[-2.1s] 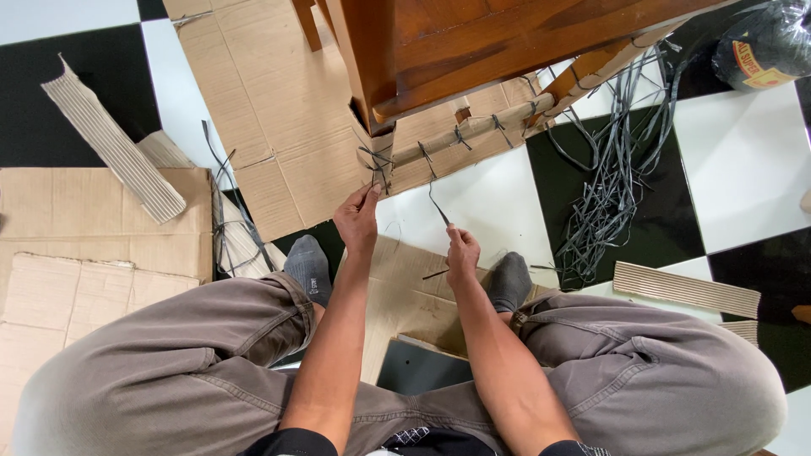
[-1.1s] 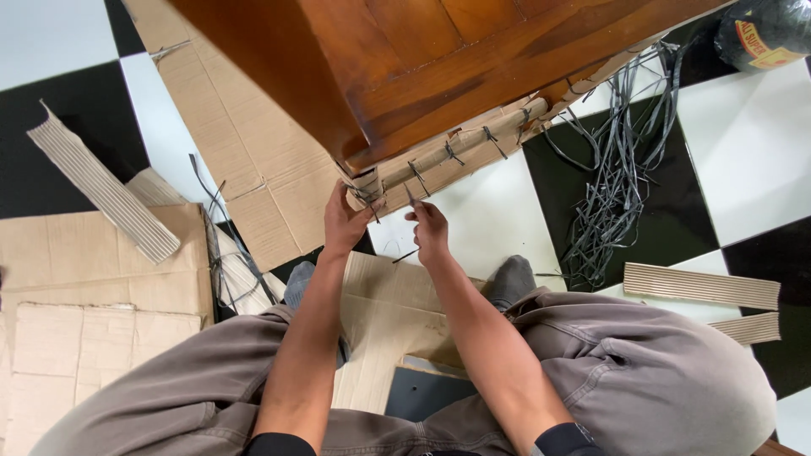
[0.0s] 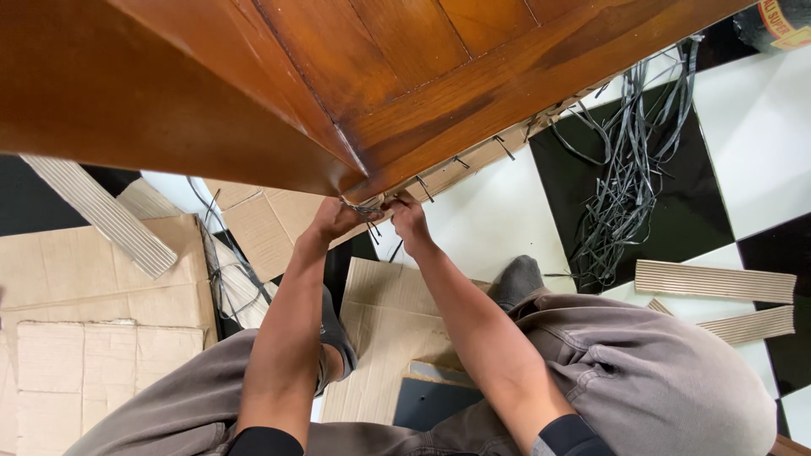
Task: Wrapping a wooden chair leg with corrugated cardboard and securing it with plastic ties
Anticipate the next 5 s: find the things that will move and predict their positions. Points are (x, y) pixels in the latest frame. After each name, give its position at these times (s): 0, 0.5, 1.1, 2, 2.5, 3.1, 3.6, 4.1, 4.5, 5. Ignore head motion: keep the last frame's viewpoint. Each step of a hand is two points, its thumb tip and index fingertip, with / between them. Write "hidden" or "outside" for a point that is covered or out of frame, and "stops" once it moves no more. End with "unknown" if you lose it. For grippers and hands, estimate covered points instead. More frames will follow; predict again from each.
black plastic tie strip: (390, 210) (383, 208) (373, 213) (371, 234) (369, 231) (371, 220) stops
left hand: (380, 216)/(379, 192) (368, 223)/(367, 196) (341, 216)/(339, 214) (366, 235)/(366, 240) (365, 234)/(367, 236) (364, 240)/(364, 234) (345, 230)/(351, 225) (352, 234)/(356, 228) (351, 226)/(352, 228) (356, 218)/(359, 216)
right hand: (394, 201)/(389, 193) (386, 204)/(382, 204) (381, 224)/(379, 225) (373, 249)/(373, 249) (370, 236)/(374, 235) (357, 227)/(366, 229) (368, 230)/(367, 235) (360, 234)/(353, 231) (350, 232)/(350, 231) (360, 226)/(359, 226)

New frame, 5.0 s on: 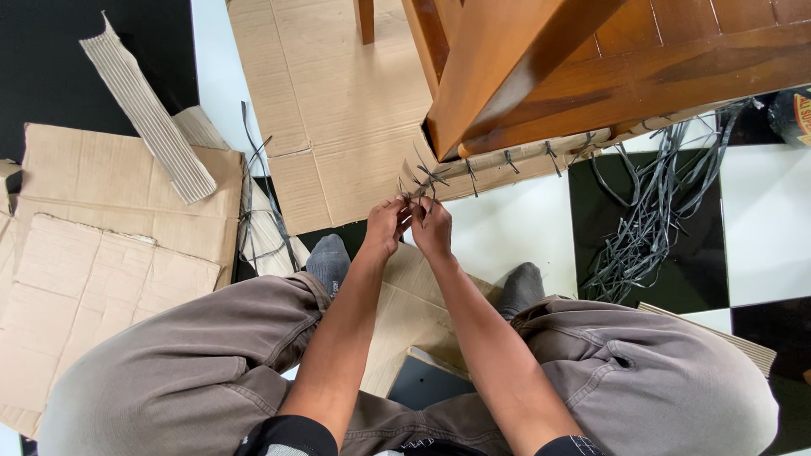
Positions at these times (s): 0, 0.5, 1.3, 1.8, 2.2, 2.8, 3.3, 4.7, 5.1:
left hand: (403, 199)/(405, 198) (408, 212)/(408, 201) (405, 211)/(403, 205) (398, 203)/(395, 202) (393, 194)/(391, 193) (399, 203)/(410, 201) (406, 210)/(412, 204) (409, 210)/(412, 208) (403, 216)/(412, 211)
right hand: (414, 205)/(412, 205) (414, 208)/(414, 207) (415, 212)/(414, 208) (426, 206)/(430, 205) (431, 206)/(433, 204) (423, 212)/(417, 206) (422, 207)/(417, 209) (408, 202)/(414, 201) (410, 199)/(414, 201)

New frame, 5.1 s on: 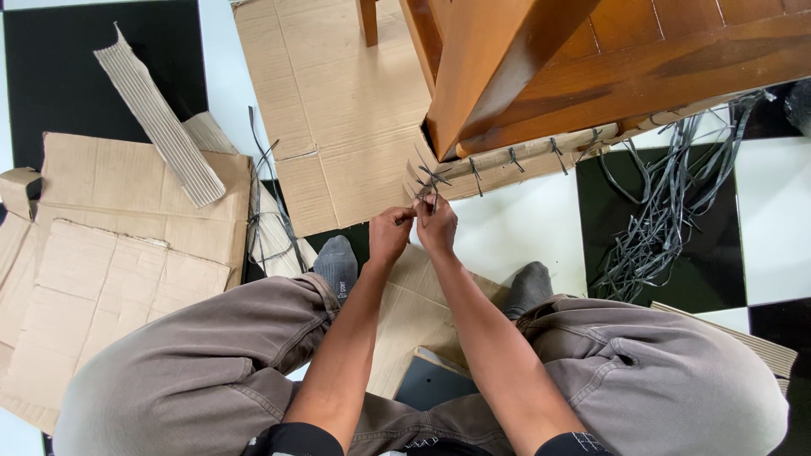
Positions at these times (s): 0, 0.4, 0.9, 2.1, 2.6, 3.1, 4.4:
left hand: (409, 218)/(418, 213) (405, 215)/(414, 210) (405, 208)/(410, 200) (408, 199)/(412, 204) (407, 199)/(411, 205) stops

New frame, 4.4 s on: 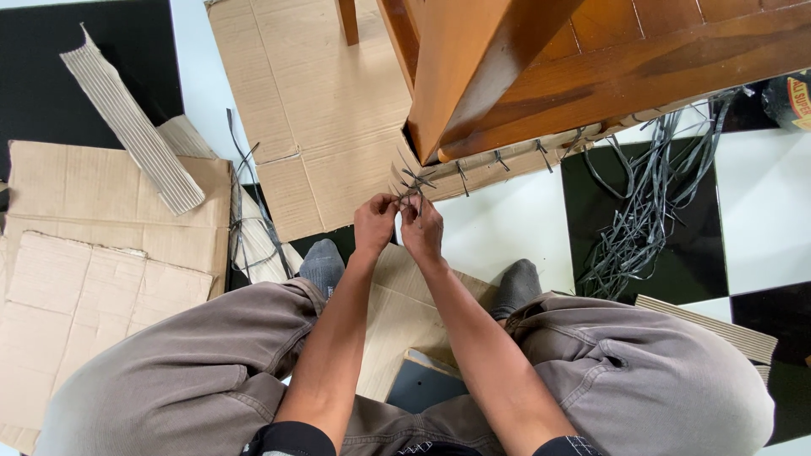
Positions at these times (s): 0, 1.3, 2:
left hand: (394, 206)/(398, 201) (383, 188)/(386, 184) (434, 190)/(405, 148)
right hand: (406, 206)/(404, 204) (424, 224)/(426, 223) (456, 207)/(460, 205)

